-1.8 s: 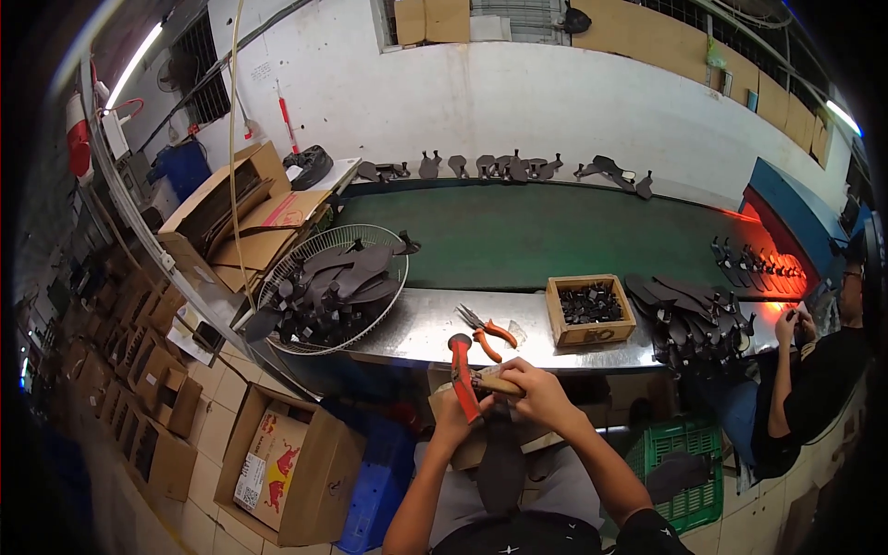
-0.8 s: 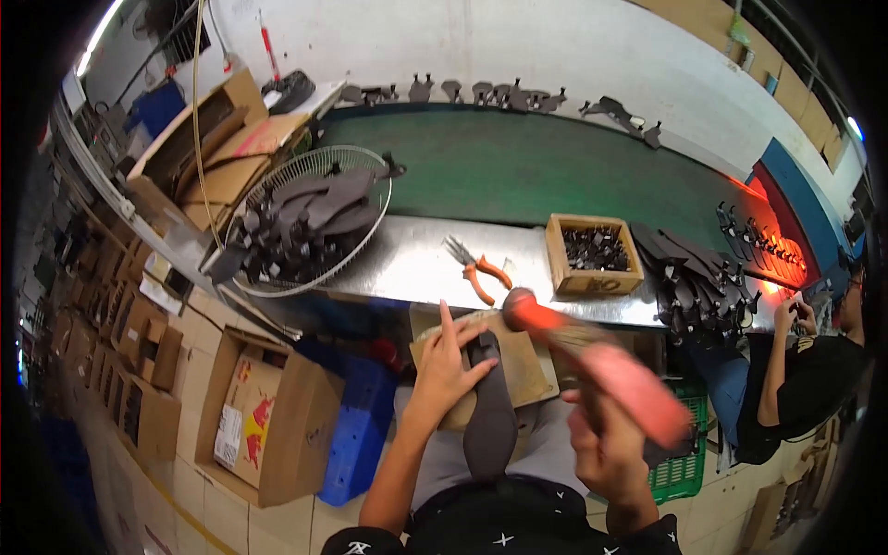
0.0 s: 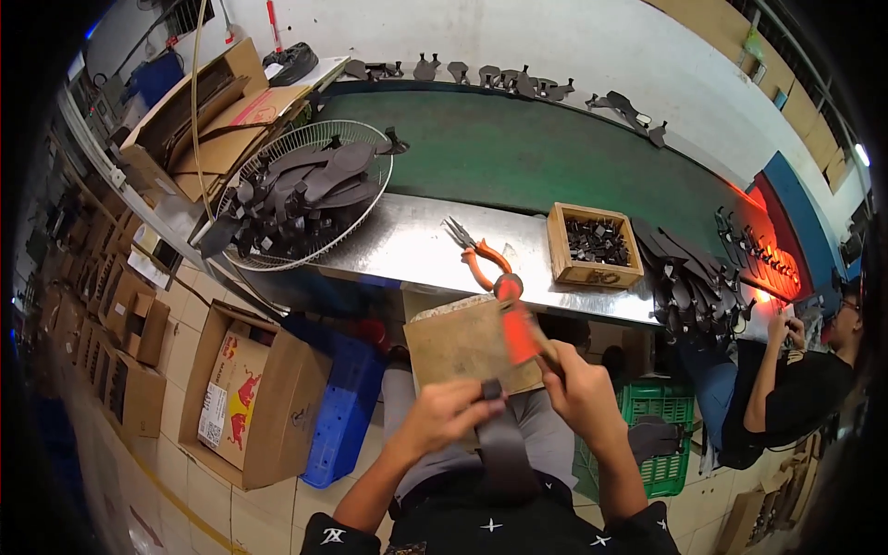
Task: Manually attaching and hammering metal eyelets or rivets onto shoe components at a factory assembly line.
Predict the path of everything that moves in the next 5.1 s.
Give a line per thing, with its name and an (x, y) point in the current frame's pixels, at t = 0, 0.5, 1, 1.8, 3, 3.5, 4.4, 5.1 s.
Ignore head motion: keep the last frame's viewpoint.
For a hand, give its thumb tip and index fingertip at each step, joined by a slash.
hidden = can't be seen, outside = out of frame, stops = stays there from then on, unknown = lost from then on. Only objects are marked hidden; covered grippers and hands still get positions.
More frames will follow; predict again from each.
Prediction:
red-headed hammer with wooden handle: (534, 344) (499, 373) stops
orange-handled pliers: (476, 251) (476, 251) (476, 251) (463, 247) (598, 428) (593, 435) (594, 440) (596, 446)
black heeled shoe sole: (504, 447) (517, 509) (517, 544) (506, 488) (538, 501) (535, 506) (537, 511) (530, 512)
small black heel tip: (490, 388) (533, 457) (568, 511) (507, 431) (538, 445) (537, 446) (540, 449) (533, 451)
left hand: (490, 400)/(494, 381) (531, 475)/(541, 471) (543, 533)/(556, 531) (514, 452)/(497, 457) (547, 462)/(524, 465) (542, 467)/(543, 469) (543, 471)/(545, 474) (537, 472)/(540, 477)
right hand: (542, 373)/(550, 353) (543, 464)/(521, 439) (567, 514)/(554, 494) (474, 269)/(493, 263) (619, 455)/(606, 434) (607, 474)/(607, 444) (608, 477)/(605, 447) (629, 480)/(615, 462)

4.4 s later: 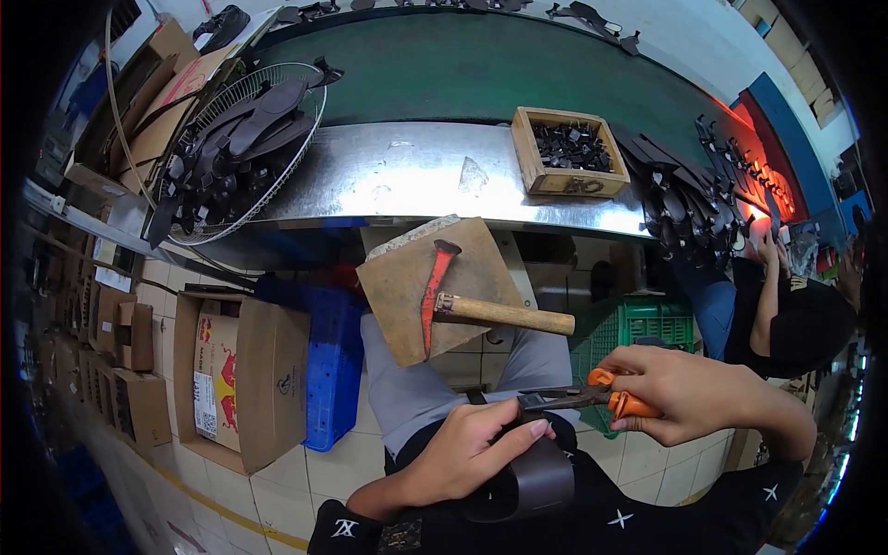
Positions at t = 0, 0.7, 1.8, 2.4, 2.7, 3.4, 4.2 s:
red-headed hammer with wooden handle: (472, 309) (472, 309) (472, 309) (472, 309) (454, 301) (623, 350) (664, 295)
orange-handled pliers: (594, 395) (594, 402) (464, 153) stops
black heeled shoe sole: (534, 475) (526, 476) (188, 150) hidden hidden hidden hidden
black heeled shoe sole: hidden hidden hidden (726, 196) (440, 387) (546, 368) (546, 368)
left hand: (536, 429)/(540, 428) (529, 429)/(534, 432) (187, 145)/(158, 147) (588, 256)/(568, 188) (382, 314)/(378, 280) (518, 141)/(518, 137) (602, 292)/(600, 284)
right hand: (613, 433)/(607, 393) (636, 432)/(620, 410) (607, 125)/(624, 126) (655, 271)/(623, 210) (485, 318)/(515, 246) (615, 354)/(611, 374) (651, 310)/(646, 279)

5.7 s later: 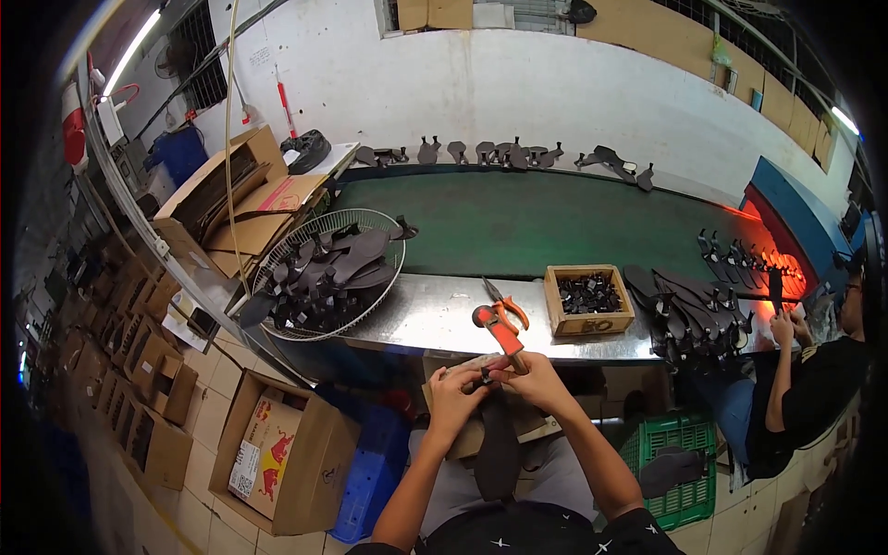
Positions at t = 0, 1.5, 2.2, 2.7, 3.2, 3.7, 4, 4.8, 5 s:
red-headed hammer with wooden handle: (511, 350) (522, 392) (528, 401) (496, 406) (506, 412) stops
black heeled shoe sole: (495, 441) (496, 446) (499, 447) (504, 503) (501, 542) (496, 554) (491, 545) (380, 261) (379, 263)
small black heel tip: (486, 375) hidden hidden (507, 456) (549, 519) (556, 539) (547, 520) hidden hidden
left hand: (488, 388)/(480, 376) (489, 397)/(488, 373) (495, 413)/(469, 364) (511, 472)/(517, 473) (530, 536)/(540, 532) (530, 549)/(540, 551) (528, 532)/(535, 529) (405, 288)/(392, 268) (499, 324)/(506, 296)
right hand: (493, 374)/(493, 369) (528, 421)/(529, 404) (541, 425)/(540, 404) (516, 421)/(505, 392) (552, 527)/(534, 509) (561, 544)/(548, 526) (558, 524)/(537, 508) (671, 302)/(687, 282) (650, 288)/(654, 282)

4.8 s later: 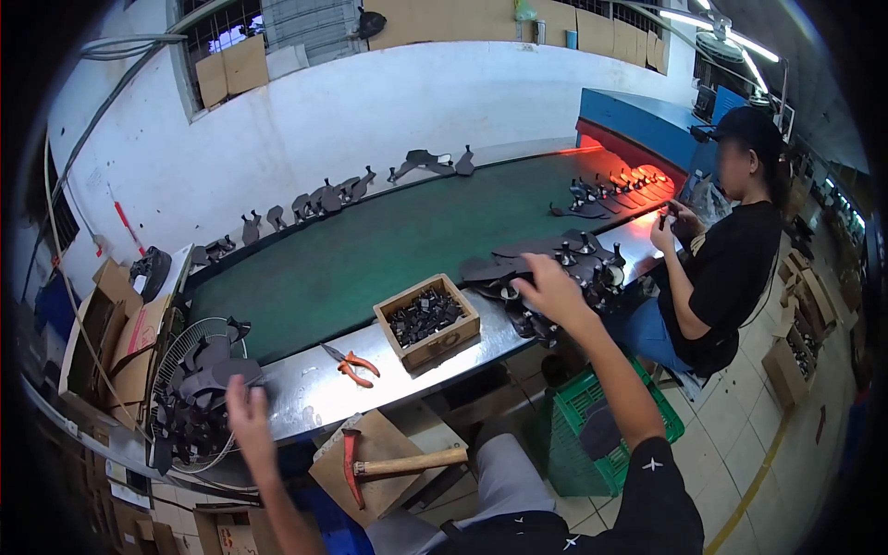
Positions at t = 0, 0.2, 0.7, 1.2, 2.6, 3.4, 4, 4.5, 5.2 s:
red-headed hammer with wooden handle: (386, 466) (386, 466) (386, 466) (532, 464) (536, 437) (472, 473) (453, 447) (349, 426) (354, 423)
black heeled shoe sole: (497, 268) (509, 269) (370, 472) (383, 497) (374, 484) (374, 484) (374, 484) (411, 485) (414, 490)
small black heel tip: hidden hidden hidden hidden (399, 309) (423, 485) (412, 471) (353, 446) (361, 450)
left hand: (252, 390)/(237, 375) (339, 392)/(333, 363) (364, 456)/(355, 436) (358, 468)/(320, 454) (404, 315)/(398, 302) (418, 500)/(369, 451) (386, 488)/(338, 468) (367, 453)/(356, 441) (367, 459)/(360, 446)
right hand: (517, 282)/(527, 255) (493, 276)/(494, 268) (396, 429)/(391, 400) (522, 494)/(527, 484) (508, 457)/(508, 440) (432, 501)/(427, 476) (423, 486)/(413, 470) (356, 445)/(347, 436) (374, 456)/(367, 437)

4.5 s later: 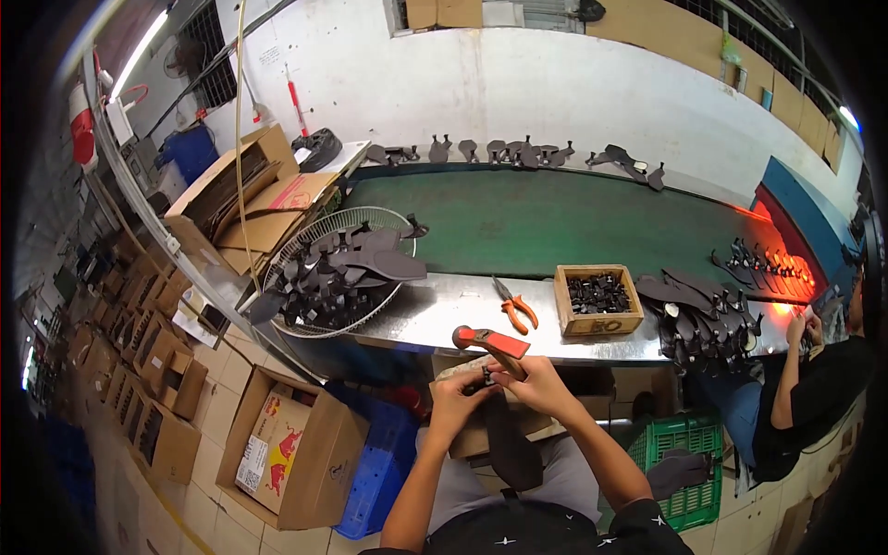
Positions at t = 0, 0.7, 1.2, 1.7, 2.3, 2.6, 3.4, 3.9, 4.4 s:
red-headed hammer with wooden handle: (502, 355) (517, 352) (525, 390) (517, 397) (532, 380) (512, 403) (523, 397) stops
black heeled shoe sole: (506, 437) (509, 442) (511, 444) (511, 447) (496, 482) (517, 523) (536, 538) (535, 540) (540, 517)
small black heel tip: (487, 376) (489, 384) hidden hidden (493, 429) (519, 460) (556, 475) (555, 478) (560, 459)
left hand: (491, 389)/(487, 374) (491, 394)/(490, 380) (493, 398)/(493, 379) (496, 409)/(459, 354) (500, 441)/(506, 429) (522, 479)/(531, 487) (558, 492)/(565, 510) (556, 494)/(561, 511) (556, 474)/(562, 487)
right hand: (496, 376)/(491, 363) (516, 391)/(516, 372) (531, 417)/(531, 395) (531, 426)/(528, 404) (548, 396)/(546, 368) (532, 415)/(519, 394) (583, 459)/(538, 484) (578, 457)/(540, 488) (579, 446)/(541, 460)

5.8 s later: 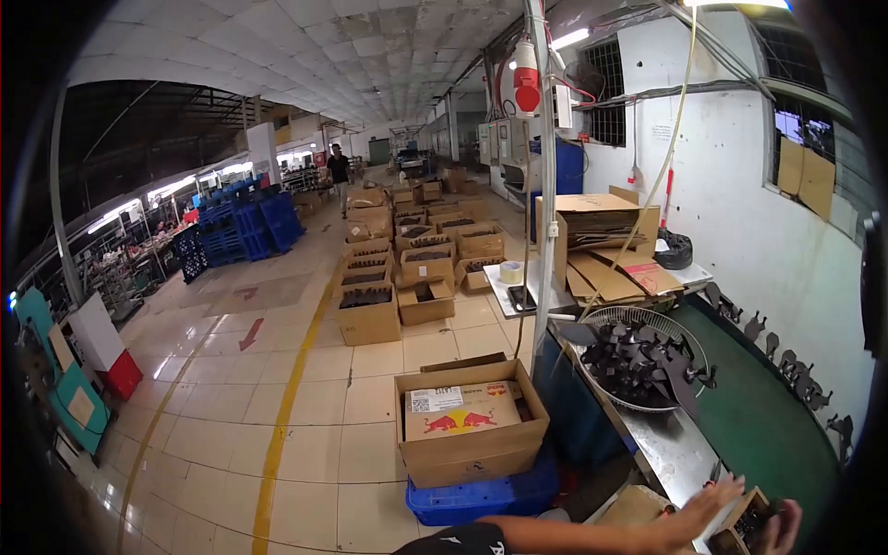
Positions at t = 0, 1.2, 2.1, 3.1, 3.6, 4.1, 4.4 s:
red-headed hammer with wooden handle: hidden outside hidden (717, 553) (687, 521) (678, 520) (699, 530)
black heeled shoe sole: hidden hidden (706, 521) (644, 544) outside outside outside
small black heel tip: hidden hidden outside (676, 550) (659, 524) stops
left hand: (713, 542)/(738, 487) (744, 502)/(744, 500) outside (675, 516)/(687, 485) (651, 531)/(659, 517) (649, 530)/(658, 519) (651, 531)/(663, 524)
right hand: (777, 518)/(786, 500) outside outside outside/(676, 554) (664, 532)/(671, 525) (665, 540)/(674, 527) outside/(686, 544)

